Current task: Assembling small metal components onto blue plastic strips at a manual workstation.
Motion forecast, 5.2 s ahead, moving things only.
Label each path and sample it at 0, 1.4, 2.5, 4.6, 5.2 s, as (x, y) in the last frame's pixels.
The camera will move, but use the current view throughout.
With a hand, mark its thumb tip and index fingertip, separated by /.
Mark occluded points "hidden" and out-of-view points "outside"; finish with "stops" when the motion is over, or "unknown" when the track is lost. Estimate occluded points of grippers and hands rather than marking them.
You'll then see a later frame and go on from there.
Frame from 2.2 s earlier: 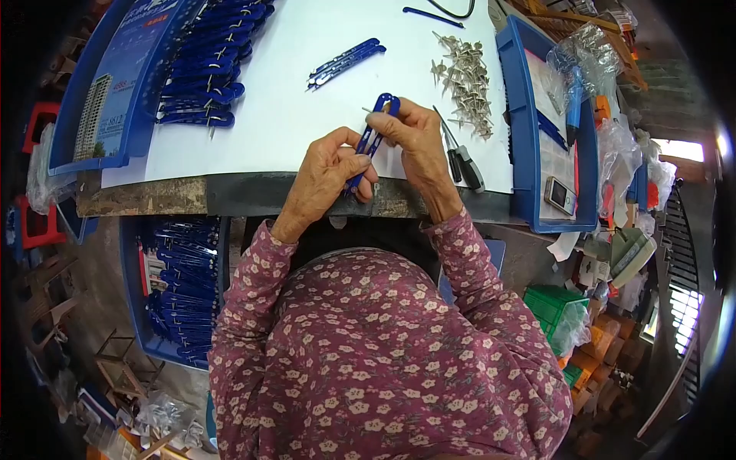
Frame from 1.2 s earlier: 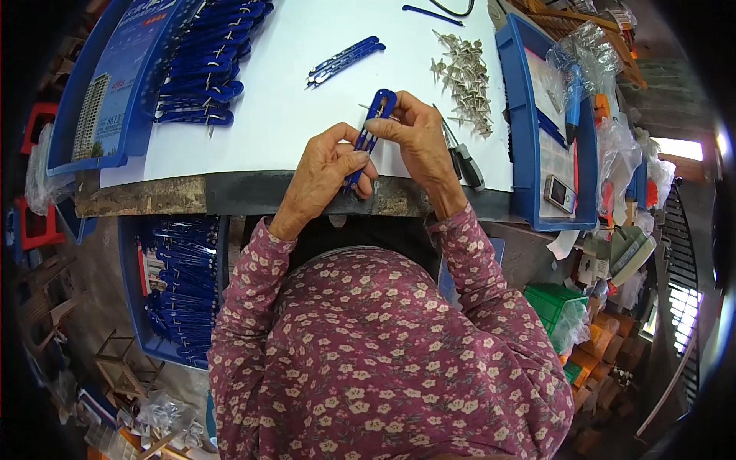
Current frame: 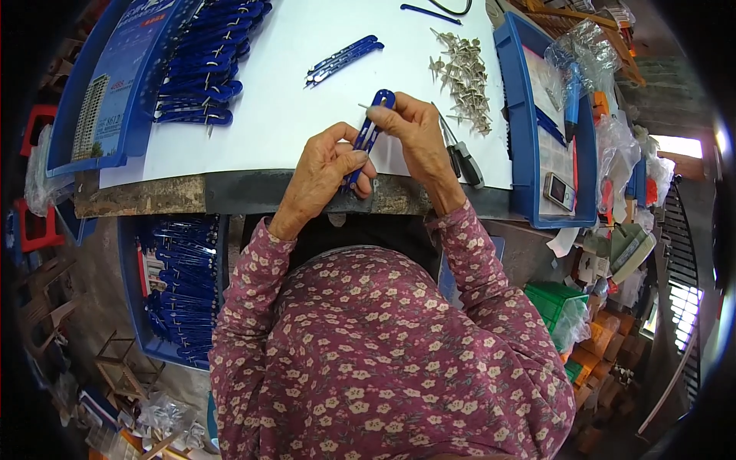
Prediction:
assembled pair of blue plastic strips with metal pivot: (368, 135) (309, 104) outside hidden hidden
blue plastic strip with needle tip: (345, 63) (345, 63) (345, 63) (344, 108) (356, 104)

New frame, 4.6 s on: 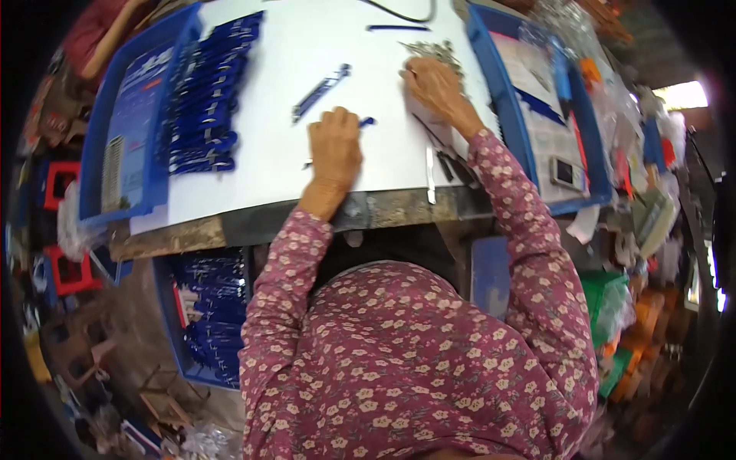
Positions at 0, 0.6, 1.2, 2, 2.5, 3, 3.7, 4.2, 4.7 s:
blue plastic strip with needle tip: (338, 140) (341, 137) (335, 165) (332, 194) (336, 195) (338, 195) (339, 185) (344, 181) (343, 180)
small metal pivot with threaded rod: hidden (414, 103) (374, 168) (351, 172) (357, 173) (357, 173) (357, 182) (362, 184) (365, 182)
left hand: (355, 133)/(357, 124) (367, 131)/(364, 119) (352, 151)/(361, 146) (325, 166)/(343, 166) (330, 164)/(347, 168) (338, 164)/(348, 168) (355, 178)/(362, 176) stops
right hand: (409, 78)/(416, 73) (424, 109)/(425, 104) (394, 173)/(381, 169) (364, 169)/(347, 178) (369, 167)/(357, 179) (367, 169)/(356, 182) (364, 183)/(353, 184) (369, 182)/(364, 172) (369, 186)/(365, 176)

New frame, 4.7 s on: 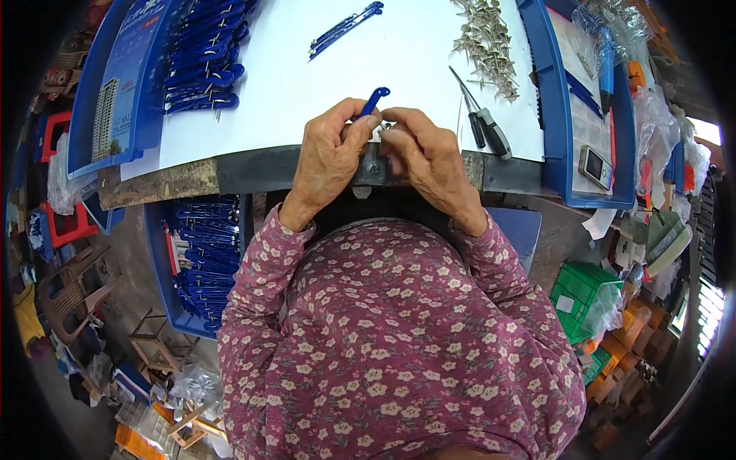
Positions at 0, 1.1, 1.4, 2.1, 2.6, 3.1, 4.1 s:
small metal pivot with threaded rod: (384, 128) (383, 131) (385, 126) (377, 113) (379, 112) (385, 104) (376, 107)
left hand: (374, 118)/(378, 120) (377, 117)/(383, 123) (378, 114)/(383, 118) (354, 102)/(368, 110) (350, 100)/(370, 105) (357, 106)/(374, 111) (363, 109)/(370, 114)
right hand: (389, 133)/(384, 121) (400, 126)/(380, 152) (385, 129)/(386, 129) (368, 122)/(371, 98) (374, 120)/(375, 101) (387, 107)/(382, 95) (389, 108)/(383, 98)

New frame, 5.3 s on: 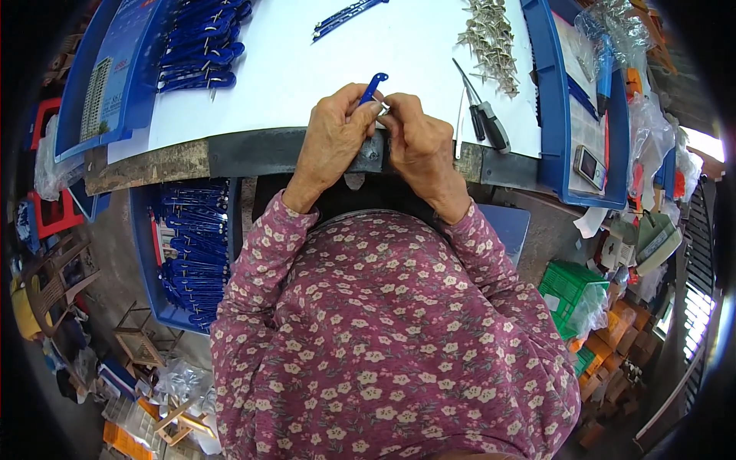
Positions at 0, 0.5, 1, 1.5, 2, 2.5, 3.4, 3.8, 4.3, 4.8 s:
blue plastic strip with needle tip: (359, 109) (359, 103) (360, 101) (362, 105) (360, 106) (358, 106) (354, 130) (374, 91) (392, 77) (391, 73)
small metal pivot with threaded rod: (383, 108) (384, 111) (383, 113) (386, 117) (385, 116) (378, 110) (384, 103) (370, 131) (434, 57) (419, 70)
left hand: (378, 103)/(383, 104) (376, 98)/(379, 105) (379, 99)/(382, 101) (382, 106)/(387, 107) (373, 108)/(382, 103) (370, 106)/(380, 93) (358, 95)/(375, 77) (363, 70)/(389, 61) (380, 61)/(397, 47) (386, 53)/(395, 36)
right hand: (389, 116)/(386, 103) (396, 110)/(383, 120) (382, 118)/(377, 129) (402, 110)/(377, 141) (401, 108)/(381, 140) (388, 110)/(381, 115) (391, 112)/(391, 104) (380, 137)/(379, 132) (431, 71)/(426, 64) (418, 84)/(418, 72)

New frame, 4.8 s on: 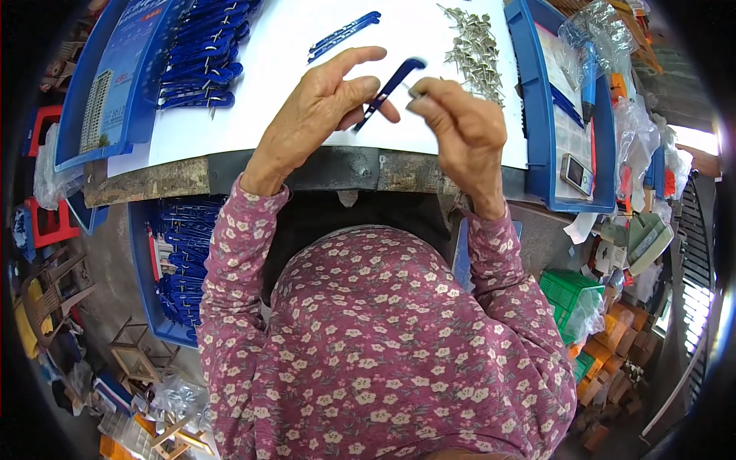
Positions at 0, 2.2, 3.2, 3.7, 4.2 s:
blue plastic strip with needle tip: (384, 94) (377, 119) (354, 112) (354, 108) (344, 105)
small metal pivot with threaded rod: (411, 91) hidden (375, 121) (377, 117) (370, 108)
blue plastic strip with rounded end: hidden hidden (551, 100) (558, 124) (563, 122)
left hand: (380, 76)/(388, 58) (382, 127)/(383, 119) (369, 118)/(367, 116) (367, 115)/(367, 112) (354, 108)/(361, 97)
right hand: (410, 104)/(409, 93) (397, 131)/(393, 115) (565, 111)/(561, 103) (563, 122)/(564, 115) (565, 126)/(568, 116)

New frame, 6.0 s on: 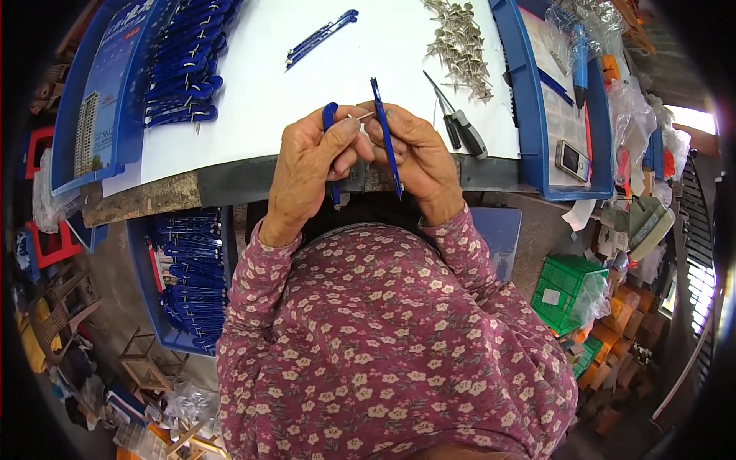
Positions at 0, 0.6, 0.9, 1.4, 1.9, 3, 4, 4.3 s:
blue plastic strip with needle tip: (332, 154) (329, 155) (325, 158) (322, 161) (321, 164) (322, 164) (313, 152) (316, 146)
small metal pivot with threaded rod: (359, 120) (353, 119) (350, 121) (347, 124) (347, 128) (350, 134) (334, 135) (337, 130)
blue plastic strip with rounded end: (386, 138) (377, 141) (373, 143) (369, 145) (366, 147) (372, 152) (365, 154) (371, 149)
left hand: (351, 120)/(368, 114) (346, 119)/(364, 112) (343, 120)/(360, 117) (339, 123)/(357, 118) (337, 128)/(357, 122) (348, 134)/(361, 130) (352, 133)/(352, 134) (354, 127)/(356, 131)
right hand: (394, 113)/(362, 108) (384, 118)/(354, 110) (380, 121)/(351, 111) (375, 126)/(356, 114) (369, 128)/(356, 118) (371, 134)/(362, 110) (362, 134)/(354, 116) (367, 129)/(363, 105)

